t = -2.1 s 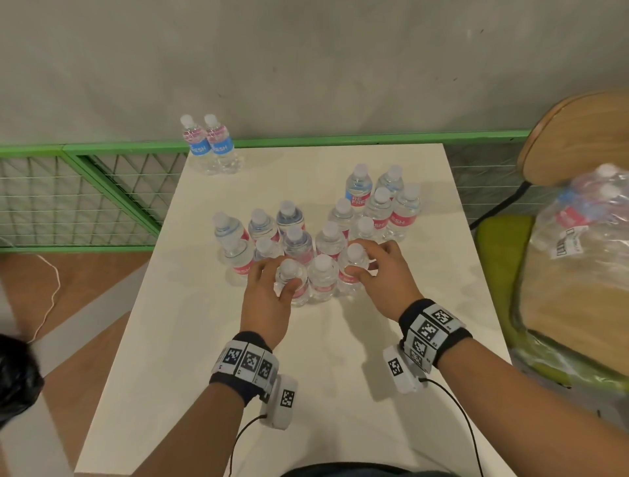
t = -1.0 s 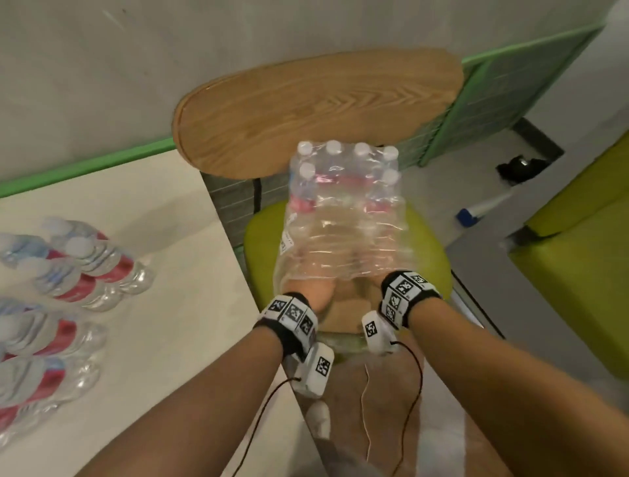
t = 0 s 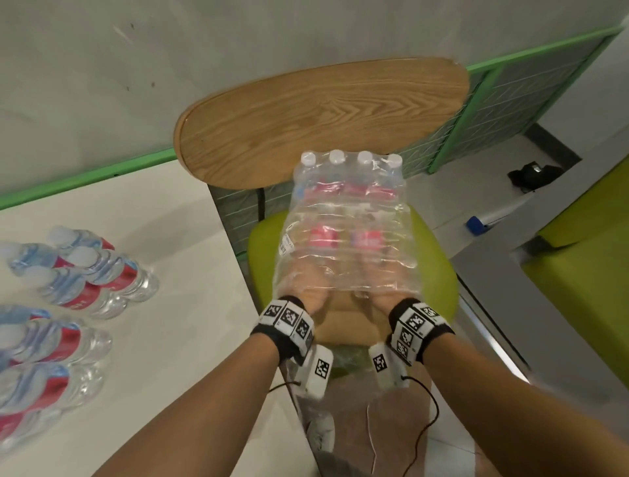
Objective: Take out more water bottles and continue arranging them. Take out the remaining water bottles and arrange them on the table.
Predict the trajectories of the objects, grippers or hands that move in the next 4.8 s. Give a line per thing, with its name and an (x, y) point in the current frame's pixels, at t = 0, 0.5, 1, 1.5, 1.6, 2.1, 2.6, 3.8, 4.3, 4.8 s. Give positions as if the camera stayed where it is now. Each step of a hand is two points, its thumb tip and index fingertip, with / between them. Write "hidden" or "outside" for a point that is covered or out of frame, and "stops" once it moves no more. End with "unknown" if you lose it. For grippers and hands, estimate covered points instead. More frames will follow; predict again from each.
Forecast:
small water bottle with pink and blue label: (322, 239) (229, 382) outside outside outside outside outside stops
small water bottle with pink and blue label: (369, 241) (296, 382) outside outside outside outside stops
small water bottle with pink and blue label: (335, 177) (335, 177) (335, 177) (335, 177) (335, 177) (335, 177) (335, 177) (337, 175) (333, 231) (328, 301)
small water bottle with pink and blue label: (364, 178) (364, 178) (364, 178) (364, 178) (364, 178) (364, 178) (364, 178) hidden hidden (361, 285)
left hand: (326, 280)/(330, 283) (254, 387)/(248, 368) outside outside outside outside outside (334, 222)/(329, 225) unknown
right hand: (368, 291)/(367, 291) (316, 363)/(319, 366) (92, 465)/(131, 427) (63, 406)/(77, 372) (65, 392)/(83, 360) (66, 378)/(87, 345) (185, 418)/(179, 416) unknown

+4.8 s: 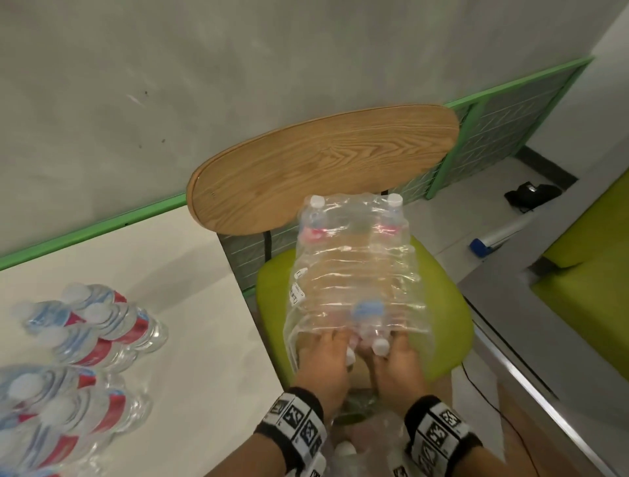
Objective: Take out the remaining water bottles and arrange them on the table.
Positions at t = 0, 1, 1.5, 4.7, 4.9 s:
small water bottle with pink and blue label: (341, 344) outside outside hidden hidden
small water bottle with pink and blue label: (372, 323) outside outside hidden hidden
small water bottle with pink and blue label: (314, 224) (314, 224) (314, 224) (328, 370) (279, 375)
small water bottle with pink and blue label: (390, 221) hidden hidden hidden (351, 289)
left hand: (342, 356)/(355, 332) outside outside (311, 391)/(312, 376) (257, 398)/(263, 378)
right hand: (361, 339)/(374, 332) outside outside/(20, 468) unknown

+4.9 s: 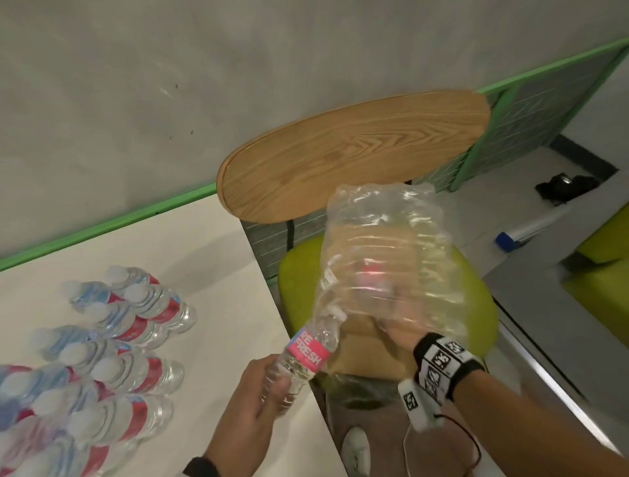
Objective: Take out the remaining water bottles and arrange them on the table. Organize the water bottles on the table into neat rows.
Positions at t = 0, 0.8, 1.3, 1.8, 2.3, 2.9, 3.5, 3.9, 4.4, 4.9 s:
small water bottle with pink and blue label: (306, 355) outside outside outside outside outside outside outside outside hidden
small water bottle with pink and blue label: (374, 278) (229, 458) (138, 471) (129, 457) (126, 460) (115, 457) (115, 457) (115, 457) (115, 457) hidden
left hand: (284, 377)/(289, 359) outside outside outside/(92, 470) outside/(100, 464) outside outside outside outside outside
right hand: (370, 322)/(384, 332) (261, 475)/(256, 443) outside/(157, 431) (156, 462)/(150, 416) (148, 471)/(143, 421) outside outside outside outside outside

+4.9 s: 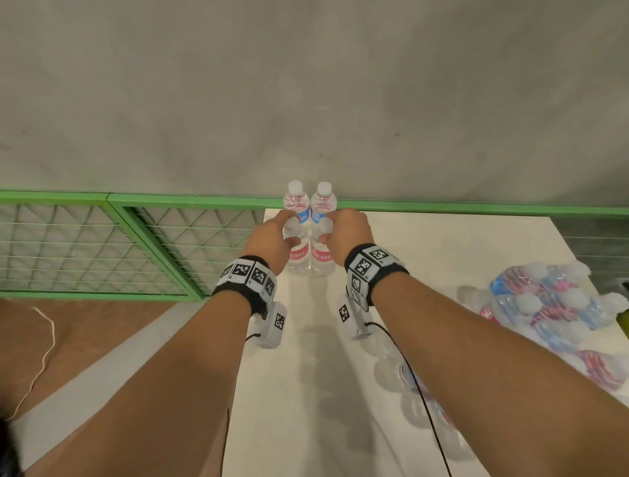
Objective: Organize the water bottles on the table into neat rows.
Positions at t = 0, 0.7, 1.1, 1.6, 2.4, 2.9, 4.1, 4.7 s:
small water bottle with pink and blue label: (511, 445) (511, 445) (511, 445) (511, 445) (511, 445) (511, 445) (511, 445) (514, 468)
small water bottle with pink and blue label: (297, 247) (297, 239) (292, 236) (295, 235) (295, 234) (296, 232) stops
small water bottle with pink and blue label: (322, 247) (320, 237) (320, 236) (324, 238) (324, 236) (322, 232) (322, 227) (322, 227)
left hand: (295, 238)/(295, 217) (289, 234)/(306, 213) (292, 222)/(297, 200) (294, 218)/(294, 199) (293, 221)/(293, 199) (293, 221)/(295, 199) outside outside/(564, 468)
right hand: (320, 237)/(326, 232) (320, 225)/(328, 216) (319, 226)/(329, 217) (315, 225)/(331, 207) (325, 235)/(322, 213) (322, 227)/(325, 212) outside outside

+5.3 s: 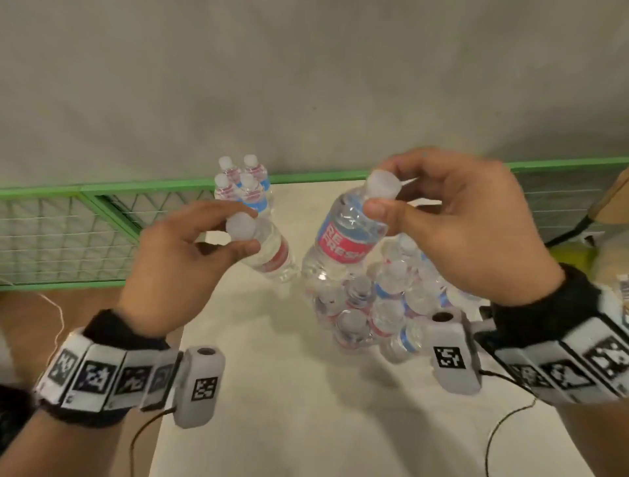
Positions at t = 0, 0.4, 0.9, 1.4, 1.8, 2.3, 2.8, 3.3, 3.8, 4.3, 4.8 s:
small water bottle with pink and blue label: (265, 248) (286, 215) (283, 192) (280, 180) (281, 181) (281, 179) stops
small water bottle with pink and blue label: (348, 232) (317, 209) (309, 188) (302, 182) (303, 182) (303, 181) (302, 182) hidden hidden hidden hidden
left hand: (258, 243)/(256, 215) (289, 205)/(290, 199) (281, 179)/(279, 174) (268, 161)/(285, 152) (275, 162)/(287, 156) (275, 162)/(285, 154) (275, 162)/(282, 153) unknown
right hand: (366, 205)/(373, 182) (310, 194)/(315, 188) (309, 175)/(314, 170) (300, 170)/(304, 159) (304, 166)/(305, 159) stops

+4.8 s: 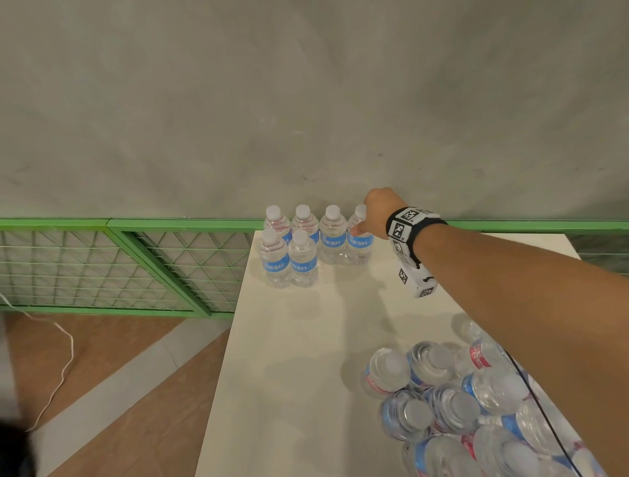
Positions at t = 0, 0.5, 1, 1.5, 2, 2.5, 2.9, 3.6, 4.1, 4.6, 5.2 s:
small water bottle with pink and blue label: hidden outside outside outside outside (433, 294) (386, 271) (390, 245) (391, 244) (391, 240) (391, 238)
small water bottle with pink and blue label: hidden outside outside outside outside (527, 270) (435, 272) (415, 244) stops

